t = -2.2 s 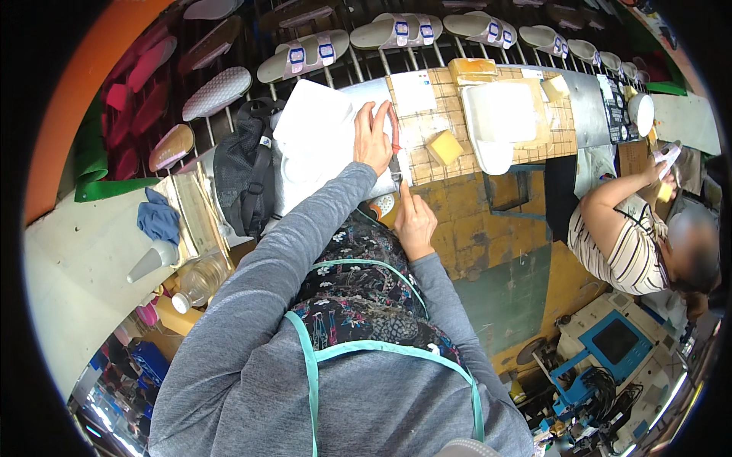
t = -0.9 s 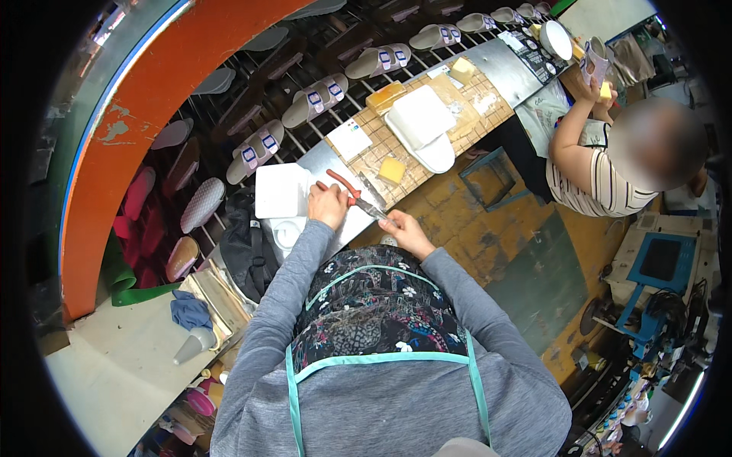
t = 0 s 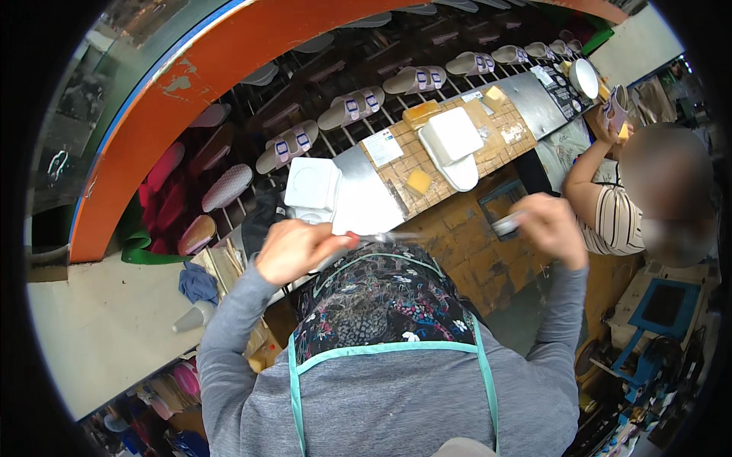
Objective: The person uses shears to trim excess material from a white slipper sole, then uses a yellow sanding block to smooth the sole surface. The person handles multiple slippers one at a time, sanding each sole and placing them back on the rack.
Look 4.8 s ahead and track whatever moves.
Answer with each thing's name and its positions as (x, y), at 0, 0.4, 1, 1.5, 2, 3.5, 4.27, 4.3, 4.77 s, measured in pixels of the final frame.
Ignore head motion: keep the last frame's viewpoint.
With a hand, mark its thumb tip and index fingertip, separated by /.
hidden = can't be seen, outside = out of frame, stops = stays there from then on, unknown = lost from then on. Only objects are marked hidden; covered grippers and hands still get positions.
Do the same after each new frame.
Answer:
red-handled pliers: (368, 239) (372, 254) (368, 230) (385, 220) (380, 185) (405, 209) (406, 224) (400, 219) (221, 248)
left hand: (346, 242)/(336, 242) (349, 259)/(339, 257) (349, 224)/(362, 236) (354, 208)/(373, 235) (357, 195)/(366, 212) (372, 219)/(386, 244) (374, 237)/(384, 251) (365, 237)/(378, 246) (207, 279)/(230, 288)
right hand: (504, 218)/(506, 217) (409, 227)/(388, 225) (387, 223)/(380, 220) (561, 131)/(553, 127) (489, 126)/(490, 125) (425, 226)/(426, 189) (501, 135)/(502, 130) (501, 134)/(503, 130) (494, 122)/(499, 122)

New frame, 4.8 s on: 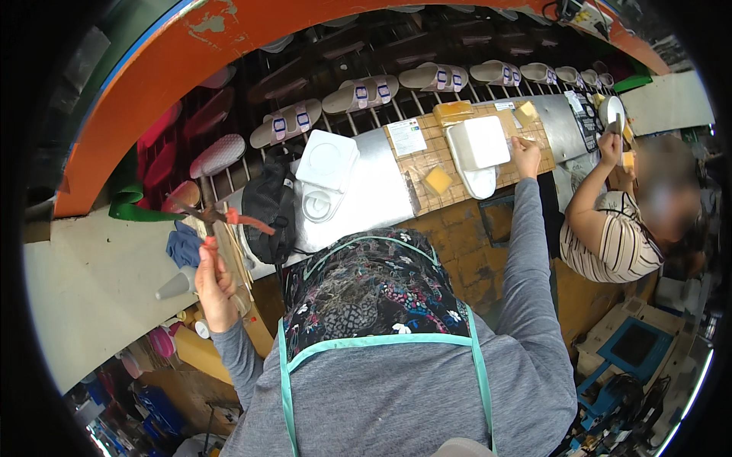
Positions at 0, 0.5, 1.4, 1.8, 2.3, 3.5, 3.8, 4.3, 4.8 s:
red-handled pliers: (215, 217) (207, 246) (253, 239) hidden hidden (249, 252) stops
yellow sponge block: (438, 181) (438, 181) (442, 184) (438, 183) (498, 222) (524, 211) (486, 221) (485, 187) (462, 210)
tan sandal with lilac straps: (286, 122) (286, 122) (286, 122) (286, 122) (269, 112) (453, 195) (447, 184) (434, 180) (465, 147)
left hand: (197, 250)/(219, 263) (189, 268)/(212, 282) (245, 249)/(246, 254) (249, 178)/(242, 174) (259, 119)/(248, 120) (417, 168)/(462, 177) (402, 168)/(445, 169) (397, 171)/(434, 163) (415, 131)/(460, 133)
right hand: (514, 136)/(520, 137) (547, 146)/(540, 150) (436, 194)/(444, 179) (435, 195)/(442, 169) (492, 226)/(507, 217) (501, 229)/(535, 212) (469, 241)/(495, 221) (474, 208)/(503, 189) (455, 231)/(463, 208)

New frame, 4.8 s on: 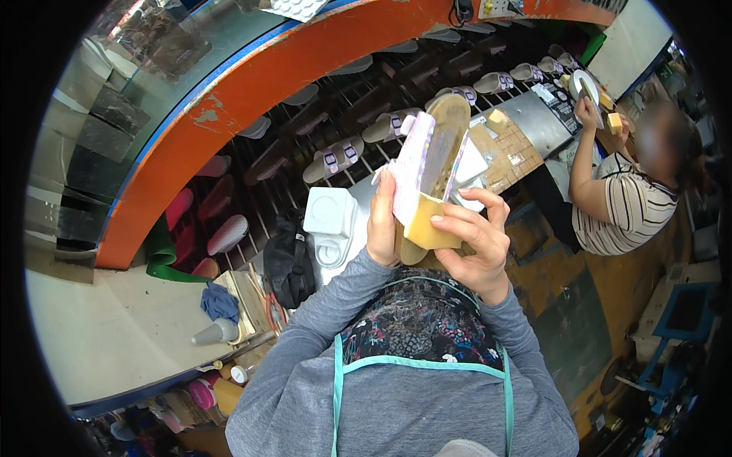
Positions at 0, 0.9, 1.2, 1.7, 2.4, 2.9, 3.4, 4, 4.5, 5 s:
yellow sponge block: (433, 223) (416, 235) (437, 224) (426, 220) (446, 246) (474, 207) (421, 223) (408, 200) (411, 227) (418, 256)
tan sandal with lilac straps: (435, 171) (398, 147) (387, 158) (373, 160) (412, 168) (322, 206) (396, 194) (394, 223) (406, 200) (414, 170)
left hand: (379, 171)/(421, 160) (350, 167)/(390, 141) (337, 172)/(373, 150) (330, 164)/(369, 146) (365, 156)/(400, 147) (275, 185)/(303, 156) (366, 143)/(393, 147) (372, 170)/(389, 186) (387, 151)/(401, 173) (383, 109)/(403, 125)
right hand: (438, 245)/(432, 220) (418, 250)/(426, 226) (430, 232)/(448, 213) (416, 235)/(417, 208) (450, 260)/(451, 241) (472, 215)/(476, 204) (429, 244)/(433, 213) (415, 218)/(411, 193) (422, 244)/(411, 221) (424, 270)/(417, 249)

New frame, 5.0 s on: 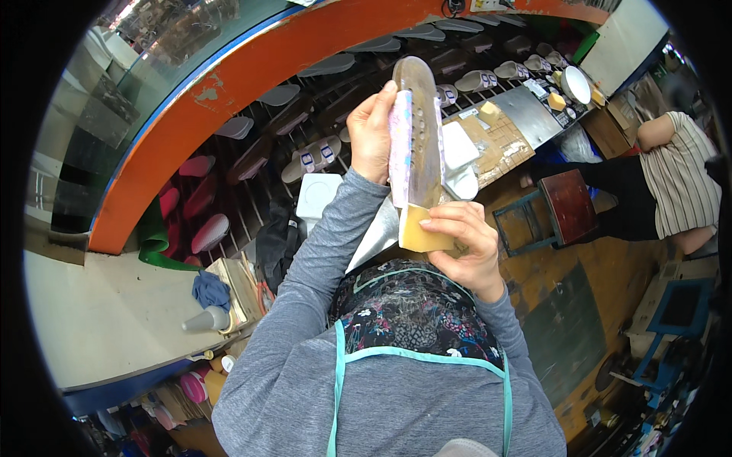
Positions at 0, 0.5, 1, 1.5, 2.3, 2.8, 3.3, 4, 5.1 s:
yellow sponge block: (427, 228) (455, 206) (442, 184) (416, 215) (394, 230) (373, 213) (456, 208) (476, 201) (473, 176)
tan sandal with lilac straps: (416, 146) (422, 137) (419, 164) (361, 152) (346, 148) (307, 166) (251, 197) hidden (248, 192)
tan sandal with lilac straps: (311, 159) (311, 159) (311, 159) (311, 159) (311, 159) (311, 159) (311, 159) (309, 139) (450, 183)
left hand: (386, 84)/(405, 99) (375, 88)/(397, 91) (379, 107)/(399, 114) (310, 123)/(336, 112) (298, 117)/(319, 109) (270, 148)/(283, 145) (228, 213)/(231, 213) (280, 148)/(286, 146) (401, 173)/(441, 170)
right hand: (432, 245)/(426, 220) (448, 227)/(460, 195) (445, 208)/(458, 172) (406, 226)/(434, 203) (395, 245)/(402, 220) (381, 222)/(379, 185) (456, 216)/(474, 190) (473, 207)/(479, 193) (468, 203)/(482, 171)

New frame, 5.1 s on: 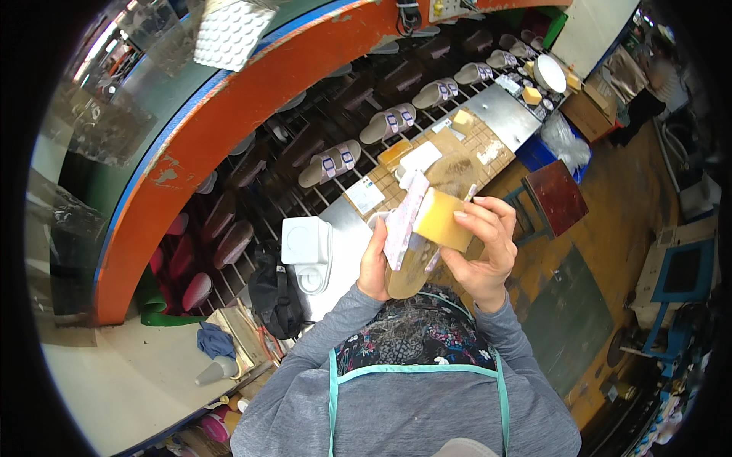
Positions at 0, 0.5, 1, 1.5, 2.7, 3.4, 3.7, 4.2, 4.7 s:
yellow sponge block: (444, 219) (436, 220) (420, 253) (427, 267) (420, 242) (423, 238) (447, 259) (455, 213) (409, 254)
tan sandal with lilac straps: (421, 228) (417, 228) (425, 192) (396, 173) (356, 185) (410, 181) (380, 181) (308, 195) (370, 223)
left hand: (373, 218)/(414, 206) (370, 223)/(407, 210) (367, 191)/(412, 177) (347, 200)/(390, 171) (314, 200)/(342, 179) (363, 187)/(397, 170) (342, 182)/(368, 166) (233, 239)/(251, 201) (335, 175)/(366, 173)
right hand: (442, 245)/(451, 217) (439, 241)/(441, 214) (426, 271)/(417, 250) (420, 276)/(441, 241) (405, 255)/(425, 236) (424, 255)/(436, 231) (450, 269)/(453, 251) (455, 222)/(457, 208) (417, 273)/(421, 240)

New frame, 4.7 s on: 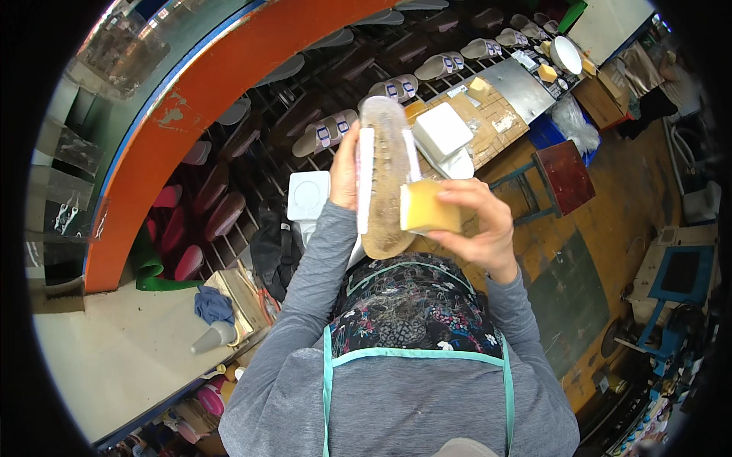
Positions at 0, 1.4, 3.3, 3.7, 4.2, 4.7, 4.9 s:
yellow sponge block: (430, 207) (425, 215) (436, 229) (438, 228) (431, 167) (387, 203) (400, 193)
tan sandal with lilac straps: (385, 177) (415, 163) (366, 163) (364, 165) (406, 196) (289, 174) (254, 173)
left hand: (352, 125)/(384, 125) (393, 102)/(410, 118) (305, 129)/(339, 107) (308, 128)/(342, 110) (386, 137)/(401, 151) (245, 152)/(269, 137) (225, 186)/(233, 173)
right hand: (437, 228)/(444, 192) (428, 235)/(418, 208) (422, 235)/(449, 226) (426, 237)/(450, 229) (424, 186)/(444, 158) (385, 217)/(390, 185) (397, 206)/(410, 176)

